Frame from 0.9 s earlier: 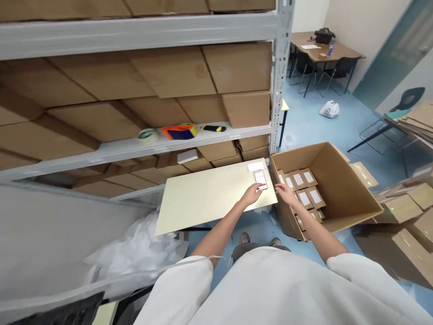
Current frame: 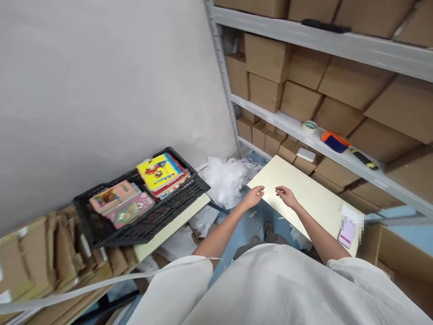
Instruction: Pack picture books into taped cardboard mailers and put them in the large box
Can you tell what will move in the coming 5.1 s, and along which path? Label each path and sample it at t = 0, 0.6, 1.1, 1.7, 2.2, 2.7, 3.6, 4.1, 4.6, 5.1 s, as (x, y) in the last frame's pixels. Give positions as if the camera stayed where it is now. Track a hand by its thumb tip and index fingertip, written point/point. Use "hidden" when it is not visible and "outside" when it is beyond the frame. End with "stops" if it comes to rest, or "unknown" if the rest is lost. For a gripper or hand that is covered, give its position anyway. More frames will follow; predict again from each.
small pink picture book: (108, 196) (108, 196) (108, 196) (101, 201) (90, 202) (158, 168) (273, 179) (275, 174) stops
left hand: (263, 192)/(266, 188) (200, 199)/(202, 192) (132, 216)/(134, 207) (101, 213)/(110, 201) (93, 213)/(102, 204) (150, 180)/(160, 171) (268, 180)/(267, 181) unknown
right hand: (276, 190)/(275, 189) (215, 183)/(213, 184) (151, 198)/(146, 200) (129, 200)/(123, 199) (112, 199)/(112, 200) (170, 172)/(166, 172) (279, 181)/(276, 183) (281, 182)/(278, 177) (276, 185)/(276, 180) (278, 182)/(281, 182)

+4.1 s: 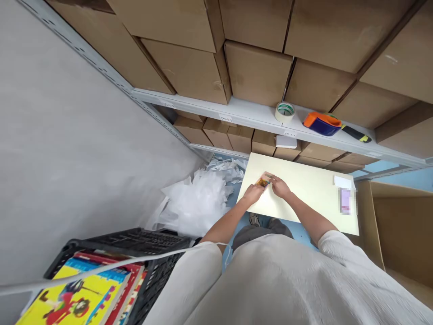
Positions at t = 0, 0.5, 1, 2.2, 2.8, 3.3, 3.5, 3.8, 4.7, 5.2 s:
small pink picture book: (265, 181) (265, 179) (266, 181) (263, 179) (271, 181) (259, 179) (259, 179) (258, 177) (255, 164) (255, 162)
right hand: (275, 186)/(268, 180) (270, 189)/(267, 183) (271, 185)/(272, 182) (268, 183)/(268, 183) (271, 183)/(273, 182) (265, 186)/(262, 185) (264, 191)/(259, 187) (264, 198)/(259, 188) (263, 187)/(260, 173) (282, 182)/(281, 177)

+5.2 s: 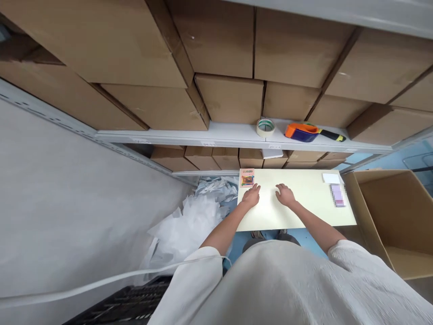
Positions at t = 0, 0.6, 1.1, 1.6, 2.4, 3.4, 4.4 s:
black and yellow utility knife: (332, 135) (332, 135) (327, 131) (340, 163) (328, 196) (331, 199) (331, 199)
orange and blue tape dispenser: (302, 133) (302, 133) (302, 133) (302, 133) (302, 133) (300, 130) (315, 172)
left hand: (257, 195)/(260, 187) (293, 185)/(297, 178) (303, 192)/(305, 184) (308, 191)/(310, 187) (307, 201)/(309, 197) (291, 189)/(293, 184) (296, 194)/(299, 191)
right hand: (277, 192)/(275, 186) (333, 150)/(332, 145) (333, 137)/(332, 133) (341, 172)/(340, 163) (329, 204)/(327, 200) (312, 137)/(309, 129) (319, 182)/(318, 181)

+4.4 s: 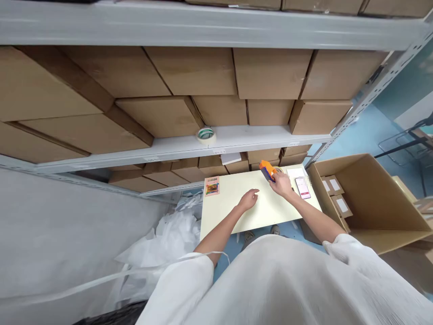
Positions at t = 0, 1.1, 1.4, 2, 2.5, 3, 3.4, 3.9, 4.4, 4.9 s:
orange and blue tape dispenser: (268, 171) (282, 194) stops
white foam wrapping sheet: hidden hidden hidden hidden hidden hidden hidden hidden (157, 259) (143, 248)
left hand: (255, 195)/(260, 191) (256, 202)/(260, 199) (249, 205)/(254, 200) (239, 228)/(240, 220) (221, 254)/(222, 243) (188, 272)/(186, 262) (184, 262)/(178, 257) (185, 261)/(180, 260) (179, 264)/(174, 260) (170, 259)/(166, 254)
right hand: (270, 180)/(272, 179) (281, 197)/(282, 197) (271, 195)/(271, 195) (257, 210)/(257, 210) (235, 229)/(235, 229) (190, 254)/(189, 253) (182, 246)/(181, 248) (164, 268)/(169, 267) (150, 255)/(155, 254) (141, 238)/(144, 234)

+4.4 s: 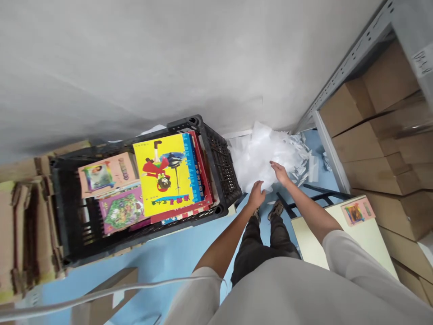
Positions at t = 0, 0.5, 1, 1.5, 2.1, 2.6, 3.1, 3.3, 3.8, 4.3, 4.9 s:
white foam wrapping sheet: (265, 167) (280, 161) (299, 167) (314, 184) (305, 215) (347, 231) (350, 241) (345, 239) (334, 235) (331, 237) (324, 234)
left hand: (264, 190)/(265, 181) (272, 189)/(274, 180) (287, 185)/(289, 175) (281, 213)/(289, 219) (291, 256)/(294, 265) (306, 212)/(308, 215) (325, 226)/(335, 223) (319, 234)/(331, 229) (310, 230)/(313, 229) (309, 234)/(316, 233) (309, 224)/(323, 226)
right hand: (270, 163)/(268, 162) (294, 161)/(292, 155) (303, 180)/(294, 171) (326, 186)/(330, 175) (310, 206)/(321, 197) (368, 248)/(369, 248) (349, 260)/(347, 264) (332, 255)/(326, 258) (323, 258)/(328, 249) (324, 259)/(331, 250) (340, 242)/(343, 240)

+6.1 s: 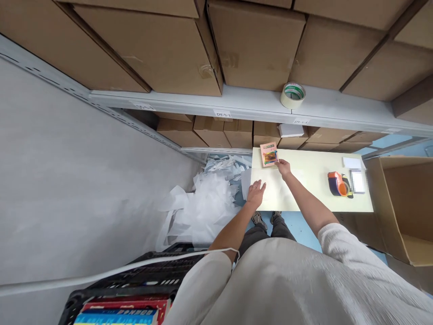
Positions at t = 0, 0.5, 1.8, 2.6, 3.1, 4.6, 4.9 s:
small pink picture book: (269, 154) (284, 183) (288, 183) (287, 182) (302, 181) stops
white foam wrapping sheet: (272, 187) (276, 186) (276, 184) (273, 184) (279, 184) (282, 183) (283, 183)
left hand: (259, 194)/(265, 184) (259, 194)/(265, 183) (283, 195)/(284, 181) (282, 193)/(287, 186) (297, 189)/(300, 184) (290, 196)/(293, 185) (293, 192)/(297, 185)
right hand: (275, 161)/(275, 162) (288, 191)/(289, 192) (295, 189)/(296, 189) (292, 188)/(290, 186) (302, 186)/(303, 185) (302, 191)/(301, 187) (312, 193)/(311, 189)

